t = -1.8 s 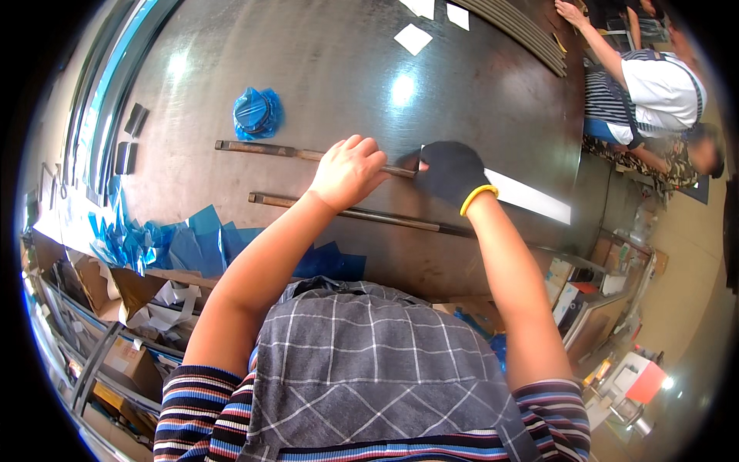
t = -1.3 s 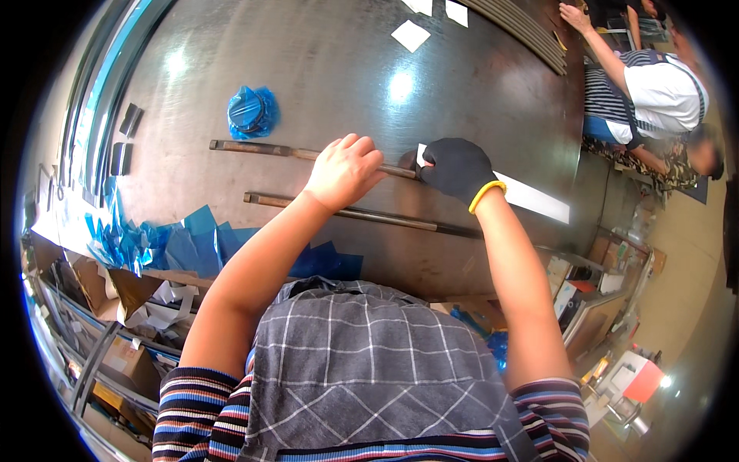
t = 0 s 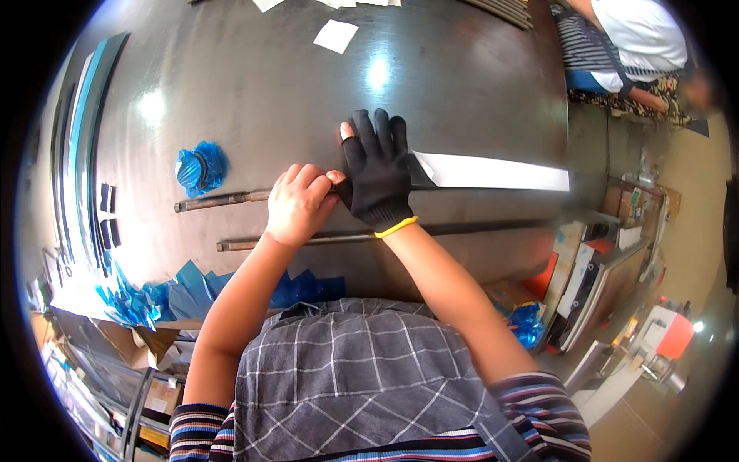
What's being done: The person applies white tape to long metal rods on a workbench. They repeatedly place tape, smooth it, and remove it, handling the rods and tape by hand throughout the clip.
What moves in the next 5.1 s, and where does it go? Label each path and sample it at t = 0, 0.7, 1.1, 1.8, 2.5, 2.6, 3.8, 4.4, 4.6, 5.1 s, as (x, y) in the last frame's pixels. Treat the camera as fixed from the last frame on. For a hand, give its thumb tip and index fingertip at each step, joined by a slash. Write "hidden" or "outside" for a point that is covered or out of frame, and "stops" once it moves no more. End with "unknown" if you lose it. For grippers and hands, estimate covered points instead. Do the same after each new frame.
metal rod with black film flap: (387, 188) (383, 174) (400, 170) (410, 180) (456, 182) (458, 182) (487, 183) (494, 183) (486, 183) (430, 175)
white backing paper strip: (494, 173) (494, 173) (494, 173) (512, 176) (529, 104) (531, 107) (543, 119) (546, 119) (570, 87) (581, 24)
left hand: (334, 197)/(328, 189) (336, 189)/(328, 177) (379, 181)/(386, 160) (422, 150)/(424, 148) (517, 7)/outside (523, 12)/outside (543, 174)/(544, 173) (542, 175)/(540, 174) (545, 101)/(541, 95) outside
right hand: (333, 168)/(348, 125) (445, 260)/(456, 254) (448, 231)/(482, 208) (426, 193)/(459, 158) (531, 179)/(551, 167) (531, 179)/(551, 167) (535, 183)/(558, 169) (544, 192)/(549, 190) (545, 193)/(548, 193) (550, 202)/(555, 195)

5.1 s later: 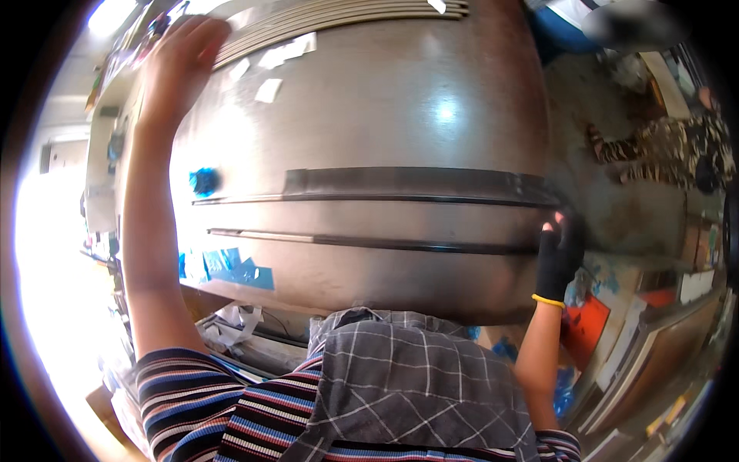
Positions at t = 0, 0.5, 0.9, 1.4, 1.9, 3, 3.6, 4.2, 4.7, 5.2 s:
metal rod with black film flap: (364, 196) (325, 196) (316, 198) (307, 201) (317, 201) (331, 201) (296, 207) (306, 205) (354, 200) (401, 186)
white backing paper strip: (234, 23) (136, 217) (143, 262) stops
left hand: (209, 41)/(215, 33) (133, 242)/(131, 240) (249, 209)/(243, 194) (261, 207)/(256, 201) (260, 208)/(255, 201) (253, 208)/(249, 200) (261, 205)/(257, 198) (258, 205)/(253, 198) (249, 208)/(244, 199) (331, 187)/(325, 177)
right hand: (545, 226)/(555, 217) (402, 237)/(413, 216) (330, 232)/(337, 194) (288, 229)/(294, 189) (321, 220)/(340, 184) (507, 198)/(545, 182) (261, 239)/(270, 196) (353, 224)/(377, 183) (544, 198)/(572, 196) (537, 218)/(573, 205)

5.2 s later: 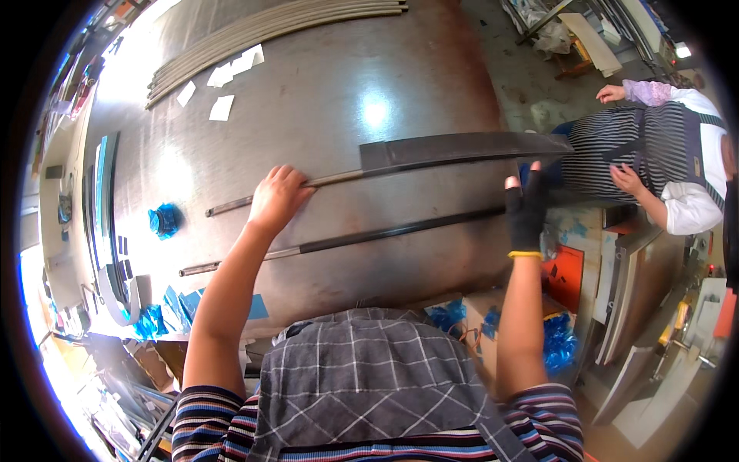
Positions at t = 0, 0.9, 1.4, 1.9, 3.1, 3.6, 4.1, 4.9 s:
metal rod with black film flap: (393, 167) (371, 185) hidden hidden hidden hidden hidden hidden
white backing paper strip: (120, 318) (120, 318) (125, 322) (115, 338) (129, 355) hidden hidden hidden
long black film strip: hidden (92, 237) (92, 237) (92, 237) (91, 239) (76, 264) (237, 290) (272, 296)
left hand: (307, 191)/(300, 183) (159, 303)/(157, 301) (109, 283)/(106, 285) (98, 329)/(95, 322) (109, 285)/(105, 289) (59, 309)/(61, 298) (164, 308)/(169, 304) (365, 308)/(369, 283)
right hand: (509, 180)/(537, 163) (286, 296)/(282, 279) unknown

